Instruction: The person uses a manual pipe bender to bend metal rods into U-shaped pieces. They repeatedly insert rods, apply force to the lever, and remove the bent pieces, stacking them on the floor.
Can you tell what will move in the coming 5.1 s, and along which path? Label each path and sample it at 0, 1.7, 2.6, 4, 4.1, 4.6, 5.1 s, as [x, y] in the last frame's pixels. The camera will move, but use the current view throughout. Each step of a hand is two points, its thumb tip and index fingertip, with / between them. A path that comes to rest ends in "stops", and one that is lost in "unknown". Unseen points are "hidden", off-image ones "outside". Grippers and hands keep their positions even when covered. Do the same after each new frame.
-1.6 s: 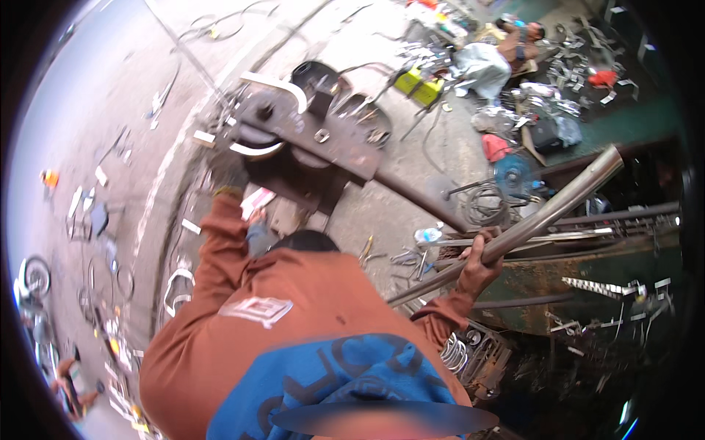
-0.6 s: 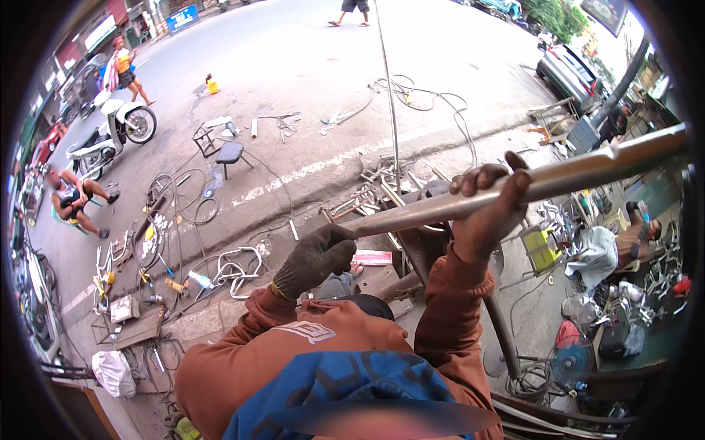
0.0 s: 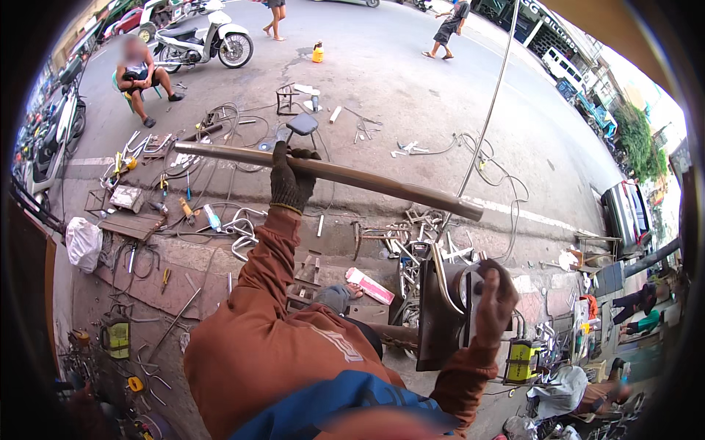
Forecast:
long straight steel pipe: [328, 172] [381, 178] [417, 215] [416, 146] [419, 152] [450, 191] [423, 167]
U-shaped steel tube: [444, 288] [437, 331] [436, 332] hidden hidden [464, 324] [464, 324]
left hand: [279, 143]/[289, 151] [394, 125]/[393, 131] [437, 161]/[433, 167] [437, 169]/[426, 177] [440, 170]/[426, 177] [407, 91]/[422, 108] [402, 89]/[402, 96]
right hand: [489, 271]/[485, 263] [490, 268]/[486, 280] [484, 276]/[488, 272] [184, 338]/[184, 336] [185, 332]/[185, 330] [186, 320]/[184, 317] [387, 116]/[392, 123]

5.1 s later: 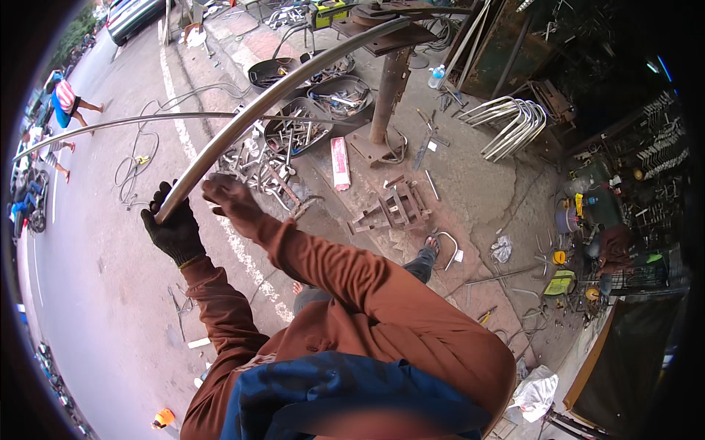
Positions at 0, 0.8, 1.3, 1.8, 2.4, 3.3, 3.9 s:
long straight steel pipe: [264, 101] [277, 118] [294, 141] [240, 166] [492, 272] [576, 225] [555, 105]
U-shaped steel tube: [410, 14] [410, 14] [410, 14] [410, 14] [398, 20] [378, 32] [369, 39]
left hand: [144, 211]/[157, 202] [181, 225]/[190, 207] [204, 237]/[205, 228] [134, 286]/[142, 278] [331, 198]/[330, 197] [411, 63]/[397, 55] [368, 45]/[352, 45]
right hand: [215, 181]/[212, 182] [206, 177]/[206, 186] [220, 191]/[221, 200] [201, 182]/[200, 190] [475, 253]/[476, 248] [567, 213]/[567, 217] [546, 103]/[545, 103]

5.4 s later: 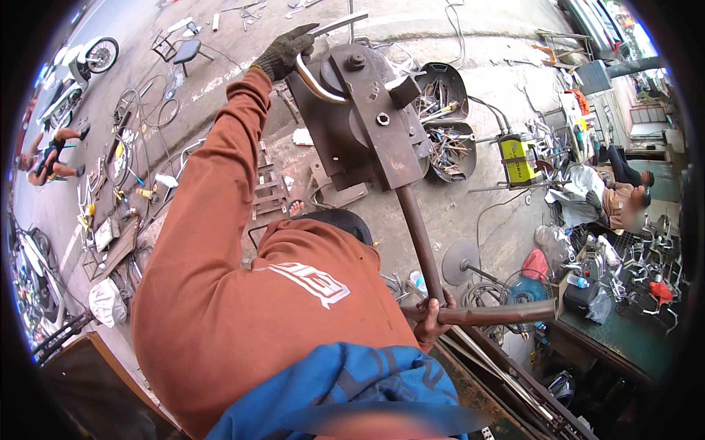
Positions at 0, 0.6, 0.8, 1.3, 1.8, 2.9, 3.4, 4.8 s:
long straight steel pipe: [463, 316] [442, 322] [445, 324] [451, 315] [469, 294] [453, 292] [453, 292] [461, 288]
U-shaped steel tube: [301, 64] [291, 68] [292, 77] [152, 123] [169, 203] [201, 287] [197, 288] [227, 280]
pipe bender lever: [418, 236] [424, 242] [427, 245] [434, 231] [433, 221] [433, 217] [435, 219] [440, 215]
left hand: [312, 36]/[320, 28] [301, 45]/[310, 39] [310, 72]/[309, 70] [147, 105]/[155, 92] [174, 193]/[171, 189] [202, 272]/[193, 270] [199, 272]/[190, 271] [225, 254]/[228, 258]
right hand: [434, 300]/[444, 290] [437, 302]/[449, 296] [444, 303]/[450, 299] [452, 293]/[449, 291] [444, 281]/[444, 282] [443, 278]/[441, 280] [445, 278]/[442, 280] [450, 274]/[445, 277]

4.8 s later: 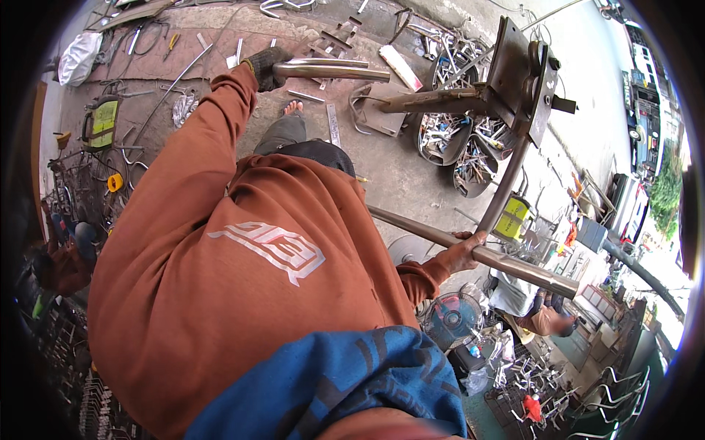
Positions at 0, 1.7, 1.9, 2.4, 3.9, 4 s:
long straight steel pipe: [476, 252] [470, 250] [473, 251] [474, 250] [295, 88] [295, 88]
U-shaped steel tube: [282, 68] [304, 97] [304, 98] [303, 85] [243, 80] [244, 78]
left hand: [292, 52]/[290, 58] [301, 85]/[305, 87] [298, 94]/[294, 86] [281, 79]/[278, 68] [234, 72]/[232, 70] [236, 70]/[234, 68]
right hand: [485, 232]/[472, 233] [481, 231]/[465, 235] [484, 232]/[467, 235] [487, 232]/[471, 234] [282, 123]/[293, 128] [282, 122]/[293, 128]

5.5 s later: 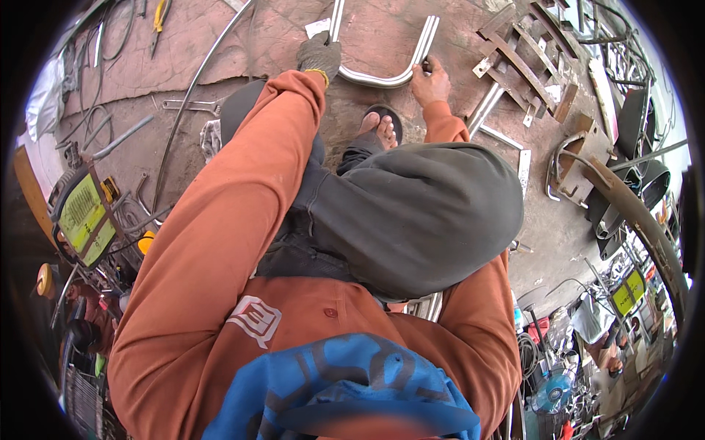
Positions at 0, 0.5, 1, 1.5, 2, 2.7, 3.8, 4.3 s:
U-shaped steel tube: [372, 81] [371, 78] [354, 75] [349, 73] [379, 78] [379, 77] hidden [379, 72]
left hand: [338, 42]/[329, 37] [333, 40]/[326, 38] [328, 50]/[329, 46] [325, 52]/[326, 46] [337, 48]/[337, 45] [336, 44]/[330, 41] [338, 45]/[332, 43] [342, 46]/[334, 46]

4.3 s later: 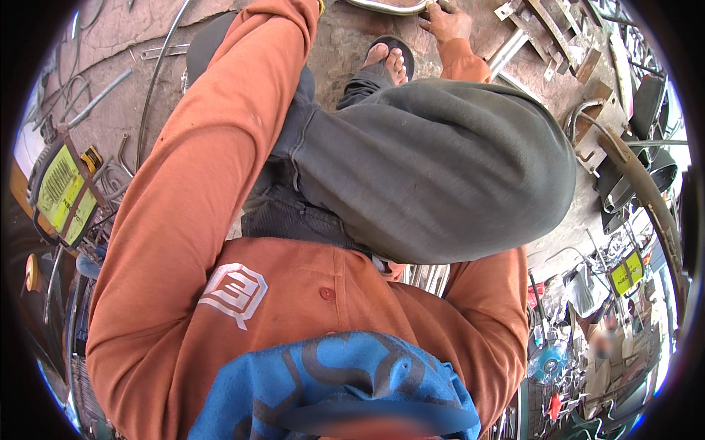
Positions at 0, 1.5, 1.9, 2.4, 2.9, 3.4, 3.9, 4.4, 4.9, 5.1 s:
U-shaped steel tube: [386, 8] [343, 2] outside outside outside outside stops
left hand: outside outside [377, 9]/outside outside outside unknown
right hand: [431, 3]/[432, 1] [418, 50]/[435, 43] [435, 130]/[455, 132] [418, 146]/[435, 151] [473, 90]/[489, 94] unknown

